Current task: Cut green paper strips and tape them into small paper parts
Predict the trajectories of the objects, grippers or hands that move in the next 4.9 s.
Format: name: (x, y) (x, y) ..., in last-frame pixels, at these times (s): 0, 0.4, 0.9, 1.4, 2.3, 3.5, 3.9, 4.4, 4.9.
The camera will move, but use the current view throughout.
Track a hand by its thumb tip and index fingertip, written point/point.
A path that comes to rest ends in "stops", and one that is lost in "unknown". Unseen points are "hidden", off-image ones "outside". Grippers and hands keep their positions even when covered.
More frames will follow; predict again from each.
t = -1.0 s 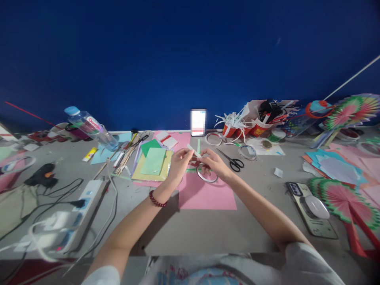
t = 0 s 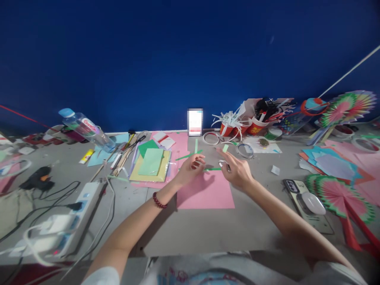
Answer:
white tape roll: (226, 165) (236, 163) (235, 162) (234, 162) hidden hidden (226, 170) (205, 168) (204, 168)
light green paper strip: (225, 149) (225, 161) (221, 160) (223, 159) (228, 161) (227, 166) (215, 158) (196, 154) (195, 153)
left hand: (206, 165)/(205, 159) (208, 172)/(209, 167) (208, 175)/(208, 172) (208, 175)/(211, 173) (207, 175)/(207, 172) (209, 178)/(209, 171) (206, 167)/(206, 156) (200, 159)/(201, 157) (201, 158)/(200, 162)
right hand: (225, 164)/(216, 151) (231, 171)/(218, 163) (226, 173)/(215, 161) (228, 171)/(218, 159) (232, 172)/(222, 161) (230, 168)/(224, 161) (229, 156)/(220, 152) (207, 155)/(198, 150) (205, 158)/(196, 154)

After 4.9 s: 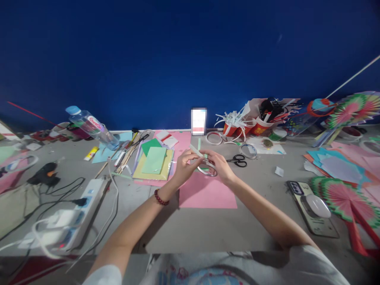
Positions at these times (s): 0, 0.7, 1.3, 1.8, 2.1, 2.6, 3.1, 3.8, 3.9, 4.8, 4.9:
black scissors: (236, 161) (236, 161) (236, 161) (236, 161) (236, 161) (236, 161) (236, 161) (235, 161) (235, 161) (236, 176) (235, 175)
white tape roll: (207, 168) (203, 171) (206, 172) (206, 172) (205, 172) (206, 171) (207, 175) stops
light green paper strip: (198, 153) (197, 150) (198, 151) (198, 151) (197, 151) (198, 152) (203, 157) (206, 157) stops
left hand: (205, 157)/(204, 162) (200, 154)/(199, 163) (201, 157)/(201, 162) (201, 157)/(201, 162) (201, 157)/(202, 162) (201, 157)/(204, 162) (205, 161)/(206, 167) (207, 164)/(208, 171) stops
right hand: (209, 157)/(199, 154) (204, 161)/(197, 153) (206, 156)/(196, 157) (206, 158)/(198, 152) (219, 156)/(214, 155) (242, 164)/(237, 159) (210, 172)/(209, 171) (242, 162)/(237, 159) (241, 163)/(237, 161) (243, 181)/(240, 175) (243, 180)/(240, 175)

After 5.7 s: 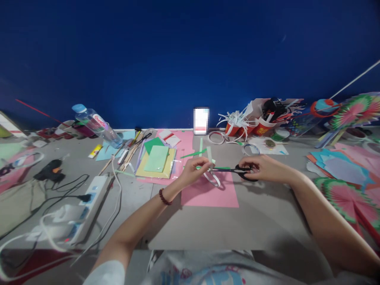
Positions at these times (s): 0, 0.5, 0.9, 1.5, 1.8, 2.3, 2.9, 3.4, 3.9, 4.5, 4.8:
black scissors: (237, 171) (236, 170) (237, 169) (237, 170) (237, 170) (236, 169) (237, 171) (236, 169) (235, 169) (241, 161) (229, 161)
white tape roll: (213, 177) (213, 178) (213, 178) (213, 177) (213, 178) (213, 178) (212, 179) (212, 178) (204, 183) (202, 183) (199, 182)
left hand: (213, 163)/(213, 170) (213, 164)/(212, 171) (214, 164)/(213, 171) (214, 164)/(213, 171) (214, 165)/(213, 172) (214, 165)/(213, 172) (213, 164)/(213, 171) (213, 164)/(212, 171) (205, 156)/(205, 164) (203, 154)/(203, 163) (203, 153)/(201, 163)
right hand: (245, 174)/(241, 171) (245, 172)/(242, 170) (245, 173)/(242, 170) (245, 173)/(241, 170) (245, 173)/(242, 171) (245, 172)/(243, 172) (244, 174)/(242, 173) (244, 172)/(241, 171) (243, 174)/(241, 173) (240, 164)/(245, 166) (235, 163)/(232, 162)

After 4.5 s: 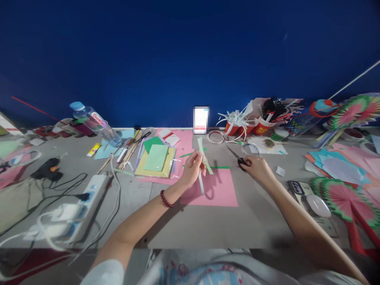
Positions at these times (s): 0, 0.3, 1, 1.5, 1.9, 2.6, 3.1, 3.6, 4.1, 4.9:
black scissors: (240, 160) (228, 160) (222, 164) (222, 164) (228, 159) (236, 153) stops
white tape roll: (201, 182) (198, 181) (205, 186) (209, 148) (202, 151) stops
light green paper strip: (205, 160) (204, 159) (195, 157) (193, 154) (202, 161) (213, 171) (215, 174) (219, 168) stops
left hand: (203, 153)/(203, 162) (202, 152)/(201, 162) (196, 147)/(196, 154) (193, 146)/(195, 148) (203, 156)/(204, 159) (214, 172)/(211, 176) (214, 173)/(211, 180) (215, 177)/(211, 171) stops
right hand: (239, 163)/(244, 165) (234, 162)/(232, 161) (210, 199)/(212, 202) (211, 156)/(208, 156) (208, 160)/(204, 158) (238, 157)/(234, 155) (216, 174)/(214, 174) (227, 169)/(225, 170) (224, 169)/(224, 169) (230, 168)/(231, 169)

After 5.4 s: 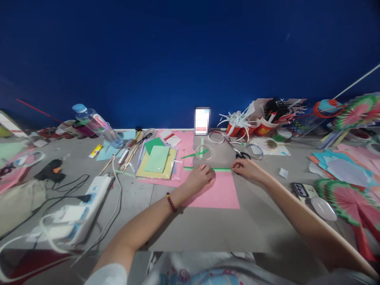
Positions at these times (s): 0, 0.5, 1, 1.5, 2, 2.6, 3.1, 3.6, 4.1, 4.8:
pink paper sheet with green edge: (210, 188) (210, 188) (210, 188) (210, 188) (211, 191) (209, 197) stops
left hand: (213, 178)/(213, 175) (212, 178)/(213, 175) (212, 178)/(213, 175) (219, 178)/(217, 171) (215, 184)/(210, 171) (212, 199)/(213, 194) (218, 199)/(221, 187) (224, 195)/(224, 183) stops
right hand: (231, 170)/(233, 170) (232, 170)/(233, 170) (232, 170)/(233, 169) (226, 171)/(225, 172) (236, 171)/(230, 173) (233, 175)/(227, 177) (232, 175)/(226, 177) (232, 175)/(225, 177) (231, 174)/(227, 174) (232, 174)/(229, 175)

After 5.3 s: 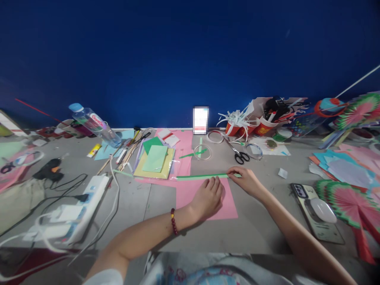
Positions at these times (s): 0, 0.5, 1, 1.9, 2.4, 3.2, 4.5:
left hand: (221, 197)/(222, 183) (221, 197)/(221, 182) (228, 193)/(225, 182) (230, 193)/(227, 180) (229, 194)/(227, 180) (229, 194)/(227, 178) (226, 192)/(226, 179)

